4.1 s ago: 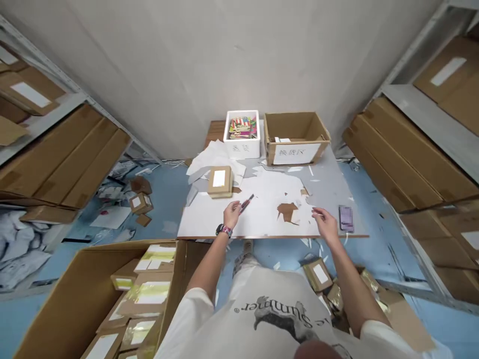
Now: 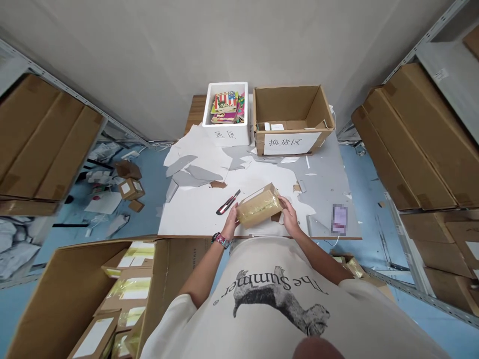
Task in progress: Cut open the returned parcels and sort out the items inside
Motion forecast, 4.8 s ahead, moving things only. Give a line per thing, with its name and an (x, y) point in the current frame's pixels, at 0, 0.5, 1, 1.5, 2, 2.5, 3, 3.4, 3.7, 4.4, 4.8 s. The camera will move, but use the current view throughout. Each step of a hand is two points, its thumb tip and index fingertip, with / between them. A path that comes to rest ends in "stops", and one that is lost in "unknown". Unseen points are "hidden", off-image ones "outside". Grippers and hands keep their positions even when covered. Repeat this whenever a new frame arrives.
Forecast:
small taped cardboard parcel: (259, 206) (260, 207) (259, 205) (262, 199) (259, 212) (252, 209) (245, 206) (248, 202) stops
red and black utility knife: (228, 203) (228, 203) (228, 203) (228, 203) (229, 202) (207, 202) (264, 199) (250, 206) (243, 200) (251, 197) (278, 200)
left hand: (234, 208)/(238, 205) (237, 211)/(241, 209) (239, 213)/(240, 204) (235, 203)/(240, 198) (230, 204)/(230, 199) (215, 201)/(217, 201) (237, 214)/(232, 197) (235, 210)/(235, 192) stops
right hand: (279, 209)/(276, 199) (287, 209)/(279, 210) (284, 206)/(280, 205) (281, 208)/(284, 192) (273, 220)/(274, 208) unknown

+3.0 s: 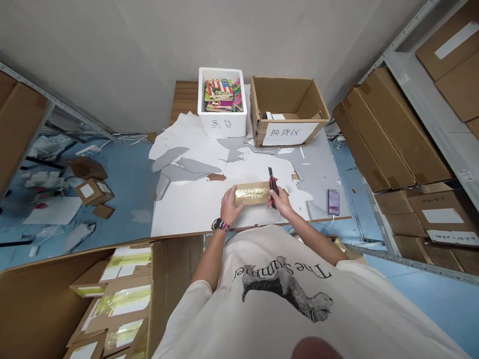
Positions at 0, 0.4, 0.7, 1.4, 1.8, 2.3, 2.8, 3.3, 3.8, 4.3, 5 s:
red and black utility knife: (273, 185) (259, 193) (251, 188) (259, 185) (285, 186) (307, 186) (292, 193) (291, 184) (272, 183) (272, 180) (276, 192)
left hand: (245, 203)/(238, 187) (241, 200)/(238, 182) (241, 201)/(238, 182) (241, 202)/(239, 183) (241, 201)/(239, 183) (240, 200)/(238, 182) (259, 193)/(263, 185) (260, 192)/(263, 183) (260, 190)/(261, 179) (262, 189)/(263, 178) (262, 186)/(265, 181)
right hand: (267, 189)/(269, 190) (261, 199)/(256, 190) (253, 194)/(246, 190) (264, 191)/(257, 188) (291, 188)/(283, 186) (309, 191)/(300, 186) (293, 196)/(288, 189) (287, 193)/(289, 179) (266, 191)/(272, 179) (264, 190)/(270, 184) (279, 195)/(276, 186)

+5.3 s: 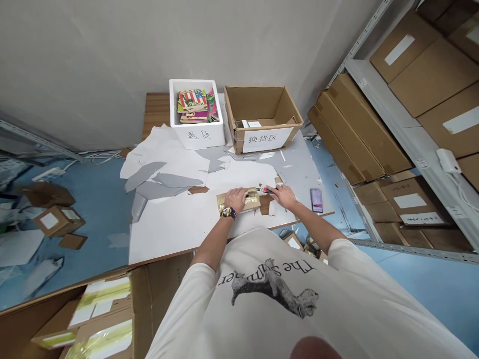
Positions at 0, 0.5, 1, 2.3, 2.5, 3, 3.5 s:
red and black utility knife: (268, 190) (274, 200) (268, 194) (265, 197) (266, 197) (271, 202) (281, 183)
left hand: (246, 193)/(249, 191) (252, 210)/(253, 198) (247, 211)/(253, 201) (253, 210)/(254, 204) (253, 210)/(254, 204) (254, 210)/(254, 204) (253, 204)/(244, 188)
right hand: (272, 195)/(267, 186) (280, 200)/(279, 206) (272, 194)/(270, 198) (269, 202)/(262, 196) (270, 201)/(264, 196) (273, 205)/(266, 201) (278, 189)/(280, 179)

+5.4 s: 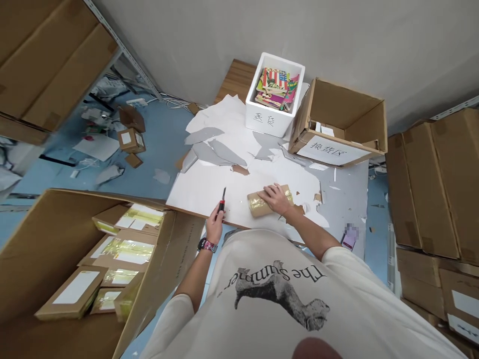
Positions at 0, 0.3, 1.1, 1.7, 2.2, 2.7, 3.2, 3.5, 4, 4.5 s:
small taped cardboard parcel: (270, 201) (270, 200) (270, 199) (270, 199) (270, 198) (268, 200) (272, 191) (268, 193) (265, 197) (261, 196)
red and black utility knife: (222, 204) (222, 208) (243, 208) (240, 208) (232, 198) (223, 199) (223, 199) (229, 193) (222, 178) (280, 190)
left hand: (221, 208)/(218, 201) (224, 215)/(225, 205) (240, 215)/(246, 205) (240, 212)/(246, 203) (229, 206)/(230, 195) (254, 198)/(250, 195) (253, 201)/(254, 191) (231, 199)/(231, 189) (226, 184)/(223, 181) (254, 198)/(254, 185)
right hand: (265, 200)/(258, 193) (261, 202)/(259, 190) (258, 199)/(257, 189) (259, 197)/(258, 190) (259, 196)/(258, 188) (285, 191)/(284, 194) (287, 202)/(285, 199) (291, 207)/(286, 204) (270, 210)/(266, 205) (279, 197)/(275, 196)

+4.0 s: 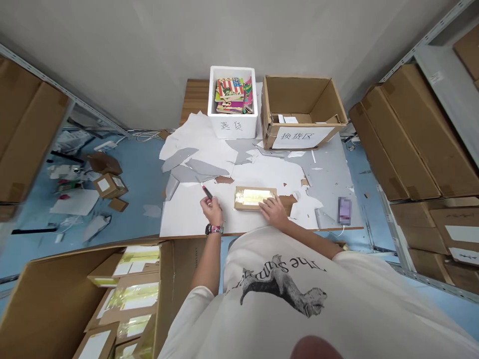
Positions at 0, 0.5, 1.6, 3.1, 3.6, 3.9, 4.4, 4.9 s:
red and black utility knife: (207, 193) (265, 187) (274, 201) (284, 200) (291, 207) (292, 206) (292, 202) (294, 208)
left hand: (213, 198)/(211, 196) (244, 203)/(240, 191) (243, 206)/(237, 190) (265, 196)/(268, 190) (265, 204)/(269, 200) (271, 207)/(271, 198) (268, 212)/(270, 205) (269, 214)/(271, 207)
right hand: (262, 209)/(257, 205) (267, 194)/(264, 194) (281, 207)/(277, 202) (294, 205)/(286, 197) (296, 209)/(294, 216) (296, 206)/(291, 209) (284, 202)/(288, 205) (290, 208)/(296, 210)

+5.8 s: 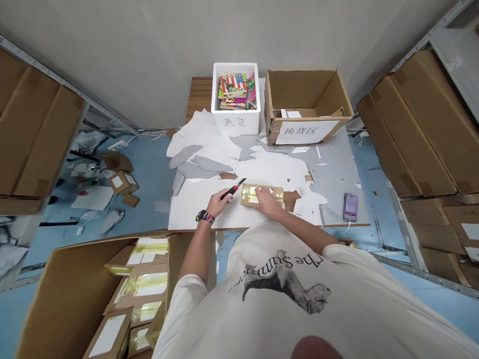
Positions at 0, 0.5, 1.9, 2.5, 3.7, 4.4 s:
red and black utility knife: (233, 189) (231, 199) (224, 194) (221, 204) stops
item in translucent plastic bag: hidden hidden hidden hidden (254, 199) (274, 183)
left hand: (232, 194)/(233, 191) (231, 205)/(228, 206) (222, 198)/(221, 192) (247, 199)/(247, 198) (253, 211)/(246, 189) (251, 201)/(245, 189)
right hand: (255, 205)/(255, 195) (256, 206)/(254, 204) (254, 198)/(248, 192) (270, 202)/(266, 197) (265, 195)/(259, 189) (287, 180)/(283, 177)

